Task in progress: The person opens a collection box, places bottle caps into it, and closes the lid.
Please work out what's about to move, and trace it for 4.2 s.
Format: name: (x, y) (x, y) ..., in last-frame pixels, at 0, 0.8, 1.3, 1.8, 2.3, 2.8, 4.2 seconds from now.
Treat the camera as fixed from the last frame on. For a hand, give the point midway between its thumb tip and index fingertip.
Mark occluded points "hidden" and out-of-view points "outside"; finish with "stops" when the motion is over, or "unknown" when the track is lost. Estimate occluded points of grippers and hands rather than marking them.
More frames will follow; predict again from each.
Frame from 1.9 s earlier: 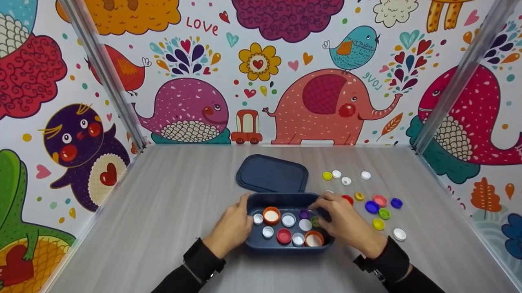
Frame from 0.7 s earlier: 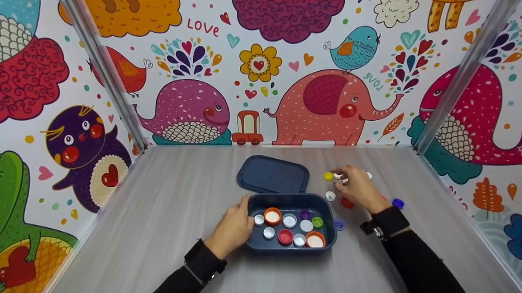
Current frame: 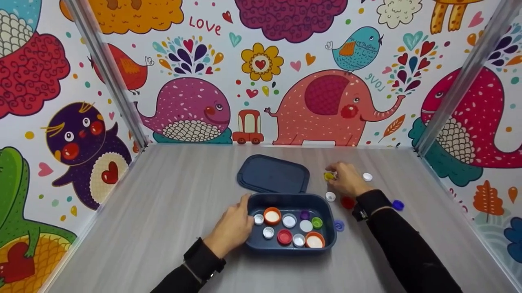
yellow bottle cap: (329, 176) (328, 179) (326, 179) (317, 186) (302, 211) (296, 224) (296, 225)
right hand: (327, 179) (324, 183) (322, 184) (313, 193) (295, 218) (298, 225) (333, 178)

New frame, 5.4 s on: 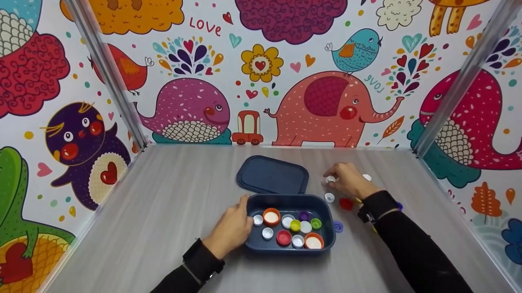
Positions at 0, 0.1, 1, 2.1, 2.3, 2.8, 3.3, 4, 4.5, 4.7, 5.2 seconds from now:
white bottle cap: (330, 179) (328, 178) (275, 222) (270, 245) stops
white bottle cap: (366, 177) (366, 177) (366, 177) (366, 177) (366, 177) (366, 177) (364, 178) (362, 178) (360, 176) (358, 175) (342, 174)
right hand: (324, 184) (322, 183) (271, 231) (274, 223) (282, 209) (311, 180) (343, 173) (355, 184) (354, 181) (349, 179) (335, 177)

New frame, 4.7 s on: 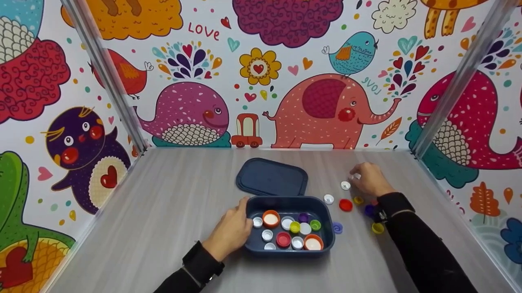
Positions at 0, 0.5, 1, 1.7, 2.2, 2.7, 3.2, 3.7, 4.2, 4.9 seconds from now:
white bottle cap: (356, 176) (341, 175) (310, 188) (271, 217) (266, 226) (267, 234) stops
right hand: (348, 180) (334, 179) (303, 193) (266, 223) (260, 232) (261, 231) (269, 223) (284, 210) (307, 189) (335, 183)

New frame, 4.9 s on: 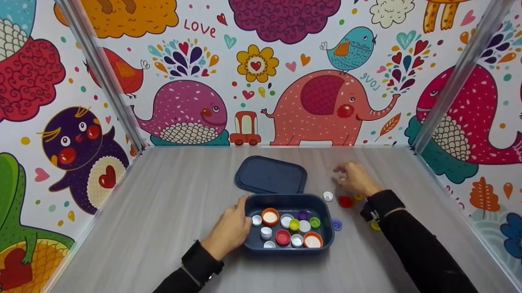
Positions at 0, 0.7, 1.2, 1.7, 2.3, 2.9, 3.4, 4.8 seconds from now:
white bottle cap: hidden (342, 182) (330, 181) (309, 187) (295, 202) (293, 213) stops
right hand: (334, 180) (336, 188) (324, 185) (304, 194) (290, 208) (292, 211) (299, 208) (375, 199)

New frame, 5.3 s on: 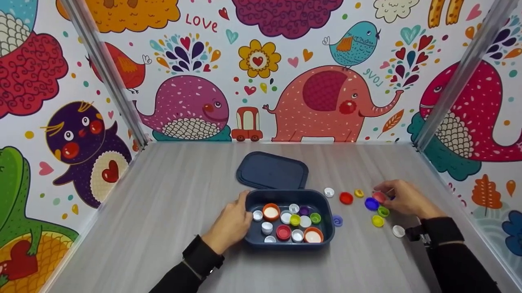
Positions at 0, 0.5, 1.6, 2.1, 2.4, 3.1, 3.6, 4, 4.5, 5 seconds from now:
pink bottle cap: (379, 196) (378, 194) (325, 201) (309, 223) (311, 234) stops
right hand: (376, 202) (375, 200) (323, 209) (307, 230) (309, 232) (322, 216) (345, 199) (368, 197) (366, 207) (364, 209)

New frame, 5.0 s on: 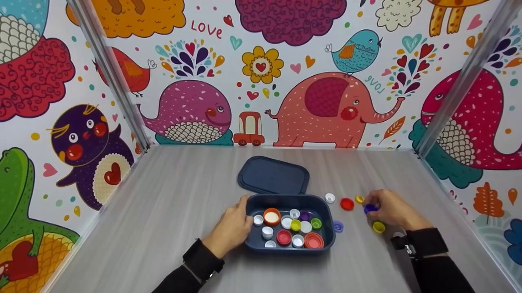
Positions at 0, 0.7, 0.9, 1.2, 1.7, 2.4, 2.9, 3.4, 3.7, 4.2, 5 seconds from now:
large blue bottle cap: (371, 209) (366, 204) (360, 203) (348, 205) (333, 209) (315, 231) (314, 240) stops
right hand: (365, 215) (359, 211) (353, 210) (342, 211) (327, 216) (308, 237) (310, 234) (317, 227) (327, 216) (361, 208) (389, 214)

